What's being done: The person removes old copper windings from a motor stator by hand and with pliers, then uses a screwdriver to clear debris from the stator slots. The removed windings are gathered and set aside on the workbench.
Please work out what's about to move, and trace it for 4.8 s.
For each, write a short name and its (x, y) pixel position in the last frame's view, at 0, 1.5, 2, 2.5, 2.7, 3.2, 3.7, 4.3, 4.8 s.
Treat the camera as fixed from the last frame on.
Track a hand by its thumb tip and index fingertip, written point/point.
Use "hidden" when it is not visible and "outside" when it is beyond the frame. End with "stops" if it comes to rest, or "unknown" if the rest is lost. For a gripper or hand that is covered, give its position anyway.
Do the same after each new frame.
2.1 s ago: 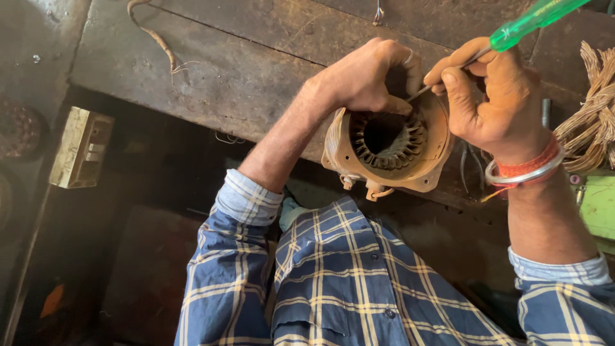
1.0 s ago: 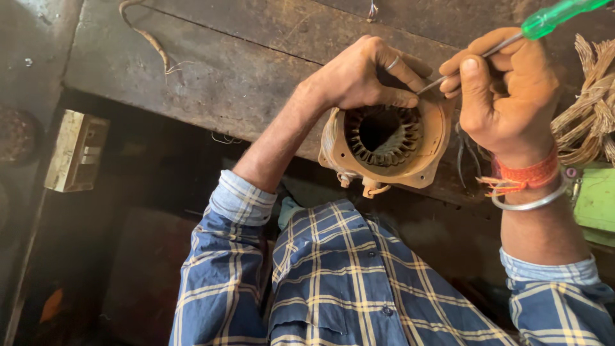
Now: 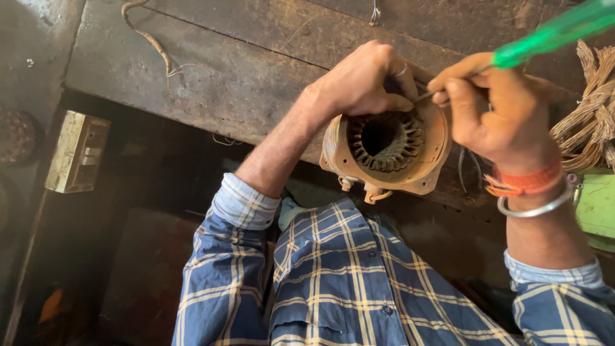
green-handled screwdriver: (505, 57) (518, 74) (538, 49) (511, 36) (491, 45) (533, 69) (528, 55) (540, 74) (523, 76)
left hand: (404, 112)/(416, 97) (409, 108)/(413, 99) (412, 103)/(415, 85) (413, 103)/(413, 89) (415, 104)/(406, 74) (420, 118)/(423, 79) (414, 117)/(423, 98) (409, 105)/(417, 97) (419, 125)/(431, 111)
right hand: (444, 81)/(445, 86) (464, 74)/(472, 83) (487, 62)/(493, 64) (471, 53)/(473, 52) (449, 65)/(450, 68) (497, 73)/(493, 73) (484, 68)/(491, 69) (511, 66)/(504, 71) (472, 87)/(481, 86)

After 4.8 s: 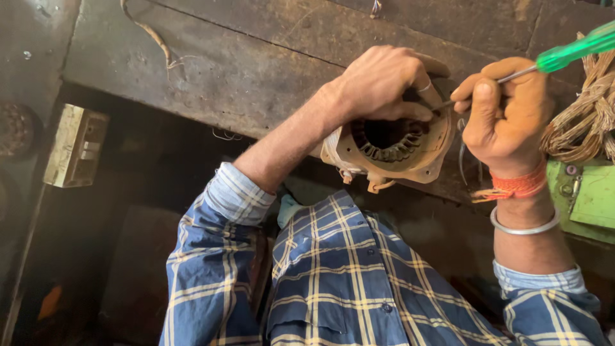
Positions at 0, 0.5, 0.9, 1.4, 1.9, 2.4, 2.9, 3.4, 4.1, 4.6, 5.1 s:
green-handled screwdriver: (534, 68) (528, 67) (514, 63) (466, 104) (465, 103) (444, 115) (532, 78) (519, 77) (530, 84) (521, 86) (518, 78)
left hand: (424, 118)/(437, 104) (426, 120)/(426, 99) (425, 112)/(431, 94) (407, 85)/(426, 71) (406, 92)/(430, 91) (401, 90)/(424, 78) (432, 120)/(438, 108) (430, 119)/(430, 108) (424, 127)/(428, 112) (422, 131)/(422, 117) (423, 133)/(420, 115)
right hand: (481, 80)/(491, 78) (476, 75)/(488, 76) (455, 82)/(464, 86) (429, 121)/(439, 113) (467, 105)/(483, 92) (447, 113)/(462, 108) (509, 87)/(513, 85) (523, 78)/(523, 74) (580, 88)/(531, 92) (546, 73)/(533, 64) (525, 63)/(518, 67)

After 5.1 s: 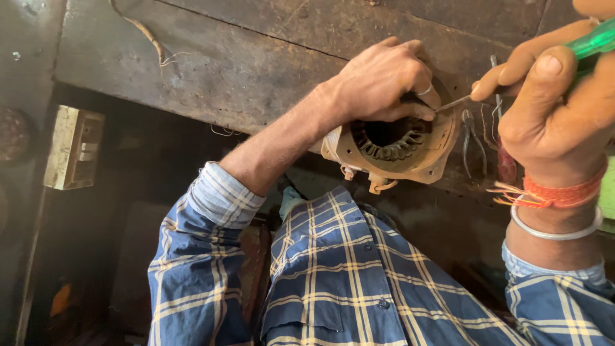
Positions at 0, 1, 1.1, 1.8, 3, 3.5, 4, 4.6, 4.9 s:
green-handled screwdriver: (538, 67) (550, 59) (548, 58) (546, 54) (533, 62) (529, 56) (528, 59) (557, 48) (553, 64)
left hand: (430, 124)/(426, 104) (423, 121)/(427, 111) (424, 122)/(428, 110) (428, 122)/(419, 107) (420, 122)/(426, 112) (410, 125)/(415, 111) (416, 119)/(418, 110) (418, 118)/(423, 108) (413, 116)/(419, 105)
right hand: (549, 50)/(538, 53) (528, 69)/(557, 31) (526, 64)/(561, 13) (530, 58)/(541, 42) (510, 55)/(551, 14) (503, 72)/(567, 15) (505, 64)/(562, 11) (541, 45)/(584, 13) (524, 44)/(536, 52)

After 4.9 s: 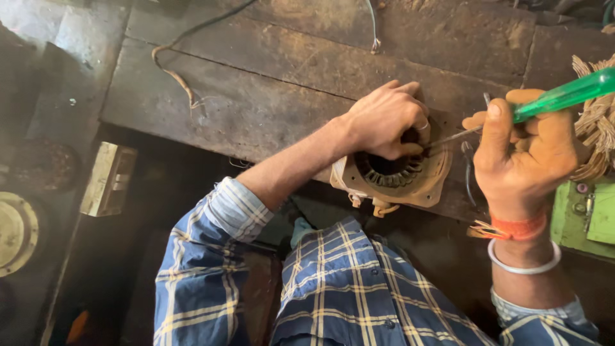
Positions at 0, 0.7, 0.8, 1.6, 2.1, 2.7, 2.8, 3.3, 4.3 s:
green-handled screwdriver: (523, 112) (505, 140) (489, 132) (516, 127) (464, 150) (439, 164) (458, 167) (507, 151) (515, 141)
left hand: (413, 154)/(418, 144) (412, 132)/(423, 123) (410, 133)/(423, 125) (409, 130)/(421, 125) (418, 125)/(431, 114) (415, 130)/(432, 104) (419, 135)/(437, 111) (441, 167)/(441, 156) (438, 171)/(440, 160)
right hand: (498, 96)/(508, 103) (482, 125)/(492, 130) (472, 131)/(481, 136) (470, 130)/(476, 135) (443, 141)/(452, 141) (422, 169)/(429, 159) (441, 167)/(453, 163) (546, 137)/(524, 150) (544, 128)/(513, 137)

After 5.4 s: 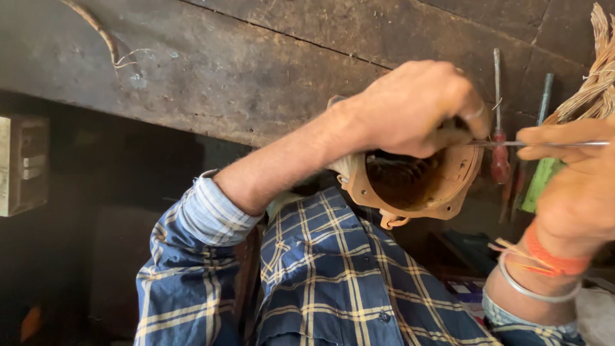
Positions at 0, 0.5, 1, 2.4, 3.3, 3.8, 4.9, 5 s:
green-handled screwdriver: (553, 144) (518, 165) (518, 173) (545, 149) (559, 169) (558, 152) (558, 140) (557, 142)
left hand: (459, 140)/(480, 132) (465, 44)/(469, 23) (390, 51)/(394, 39) (473, 147)/(482, 118) (480, 144)/(497, 130) (449, 153)/(471, 145) (452, 155)/(451, 133) (450, 154)/(448, 133)
right hand: outside/(550, 160) (587, 194)/(546, 192) (529, 170)/(513, 168) (607, 159)/(565, 164) outside/(566, 182) outside/(570, 158) outside/(557, 163) outside/(559, 155)

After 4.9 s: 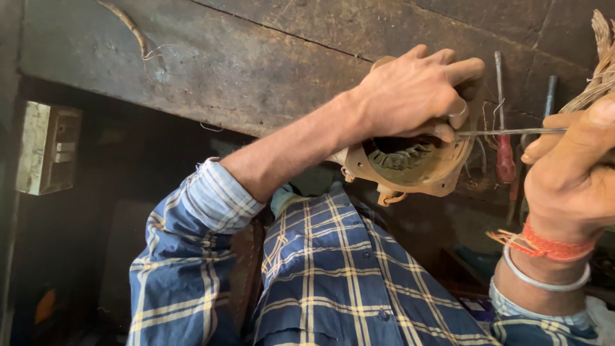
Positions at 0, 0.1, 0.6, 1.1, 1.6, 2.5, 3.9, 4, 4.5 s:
green-handled screwdriver: (548, 131) (547, 133) (570, 146) (557, 143) (546, 150) (461, 156) (538, 141) (543, 140) (536, 150)
left hand: (448, 148)/(447, 128) (446, 148)/(444, 127) (433, 152)/(441, 136) (437, 134)/(440, 115) (428, 81)/(459, 83) (414, 72)/(443, 71) (449, 143)/(460, 129) (448, 142)/(458, 127) (458, 119)/(468, 113)
right hand: (607, 129)/(548, 155) (600, 128)/(550, 147) (581, 148)/(551, 132) (559, 135)/(529, 141) (516, 134)/(499, 135) (437, 152)/(437, 152) unknown

